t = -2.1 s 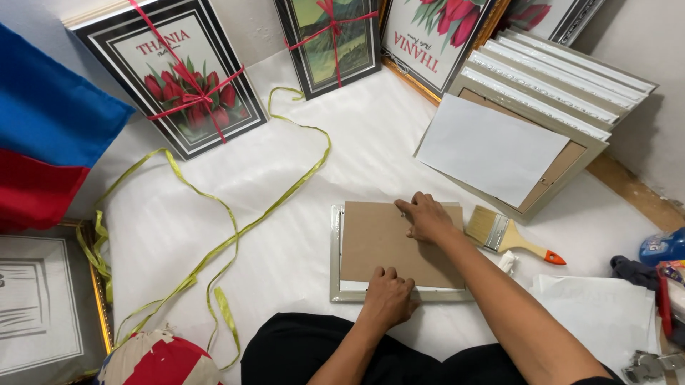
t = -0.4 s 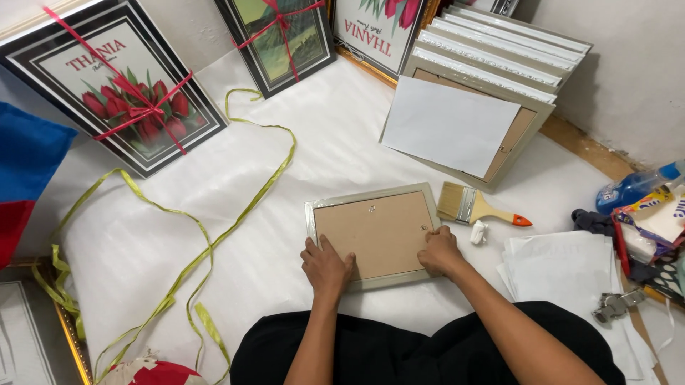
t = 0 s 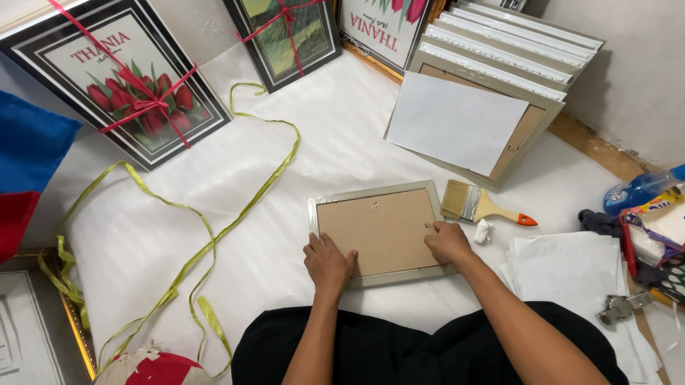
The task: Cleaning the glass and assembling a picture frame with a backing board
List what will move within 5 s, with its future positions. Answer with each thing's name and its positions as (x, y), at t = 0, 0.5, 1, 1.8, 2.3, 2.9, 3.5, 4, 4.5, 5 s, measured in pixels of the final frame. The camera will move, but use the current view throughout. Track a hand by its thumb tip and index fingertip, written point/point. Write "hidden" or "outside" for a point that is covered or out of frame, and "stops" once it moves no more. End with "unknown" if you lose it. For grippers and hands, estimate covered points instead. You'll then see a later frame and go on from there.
brown backing board: (378, 233) (382, 232) (388, 217) (391, 201) (386, 188) (376, 190) (364, 207) (363, 198) (366, 199) (367, 202)
left hand: (355, 252)/(323, 236) (353, 248)/(322, 237) (339, 228)/(311, 231) (338, 233)/(331, 213) (402, 296)/(396, 251) (385, 288)/(392, 261) (391, 288)/(397, 264) (392, 290)/(398, 265) stops
right hand: (429, 242)/(434, 229) (428, 231)/(430, 231) (439, 200)/(440, 204) (422, 186)/(418, 175) (409, 173)/(399, 165) (396, 186)/(384, 155) (384, 189)/(363, 167) (382, 182)/(362, 161) (377, 183)/(365, 160) (374, 185)/(363, 163)

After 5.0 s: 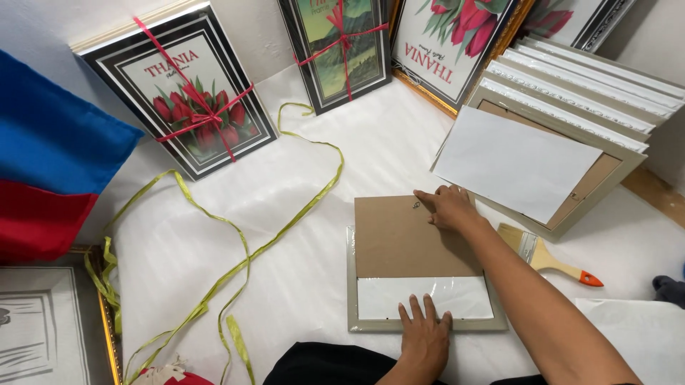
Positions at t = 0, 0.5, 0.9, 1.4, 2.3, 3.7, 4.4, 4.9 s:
brown backing board: (418, 236) (418, 240) (418, 240) (419, 241) (421, 245) (430, 269) (371, 255) (379, 256)
left hand: (441, 337)/(445, 313) (442, 341)/(445, 313) (440, 337)/(442, 313) (440, 336)/(440, 315) (441, 338)/(440, 317) (470, 327)/(455, 303) (305, 235)/(313, 256) (310, 237)/(318, 254)
right hand: (427, 220)/(417, 194) (426, 245)/(415, 199) (427, 246)/(416, 198) (421, 248)/(409, 199) (409, 259)/(387, 201) (457, 275)/(449, 223) (522, 248)/(524, 247) (489, 275)/(504, 278)

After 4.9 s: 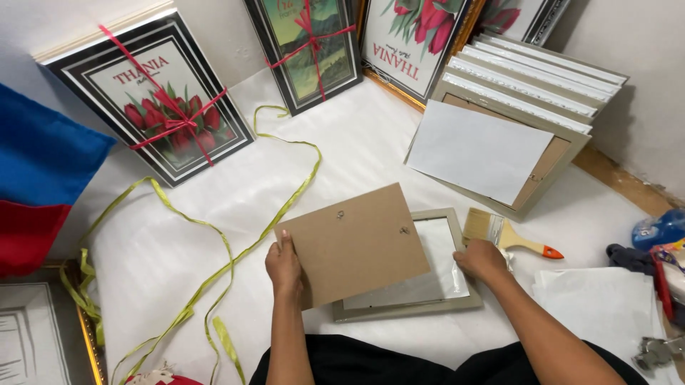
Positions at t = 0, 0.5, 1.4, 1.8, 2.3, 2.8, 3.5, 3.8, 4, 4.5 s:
brown backing board: (352, 246) (357, 254) (486, 205) (407, 211) (390, 225) (395, 232) (399, 262) stops
left hand: (284, 233)/(293, 249) (290, 233)/(297, 251) (428, 293)/(407, 248) (420, 335)/(419, 291) (421, 334)/(418, 294) (421, 333)/(418, 295) (422, 299)/(403, 290) (422, 300)/(402, 291) (423, 298)/(402, 287) (346, 276)/(317, 253)
right hand: (457, 256)/(471, 258) (454, 253)/(465, 254) (477, 165)/(481, 151) (399, 192)/(380, 184) (389, 201)/(370, 188) (392, 210)/(374, 193) (396, 239)/(376, 222) (395, 240)/(376, 225) (392, 249)/(377, 235) (451, 299)/(449, 271)

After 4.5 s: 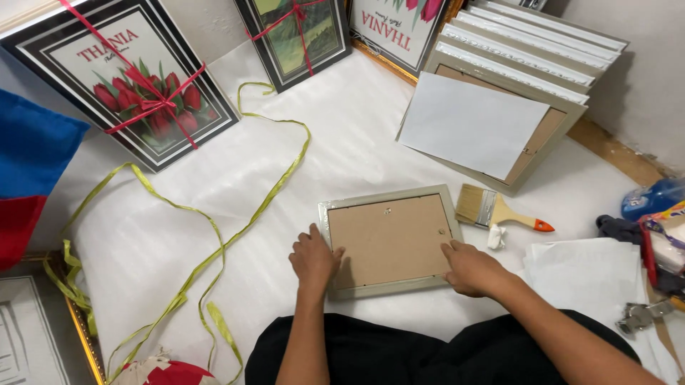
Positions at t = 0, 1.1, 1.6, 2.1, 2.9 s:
silver-grey picture frame: (390, 242) (390, 242) (390, 242) (390, 242) (402, 232)
left hand: (342, 252)/(313, 229) (345, 275)/(323, 254) (350, 274)/(335, 252) (354, 275)/(340, 253) (466, 232)/(403, 210)
right hand: (447, 274)/(445, 247) (462, 253)/(465, 237) (454, 260)/(456, 232) (456, 265)/(454, 235) (479, 206)/(458, 224)

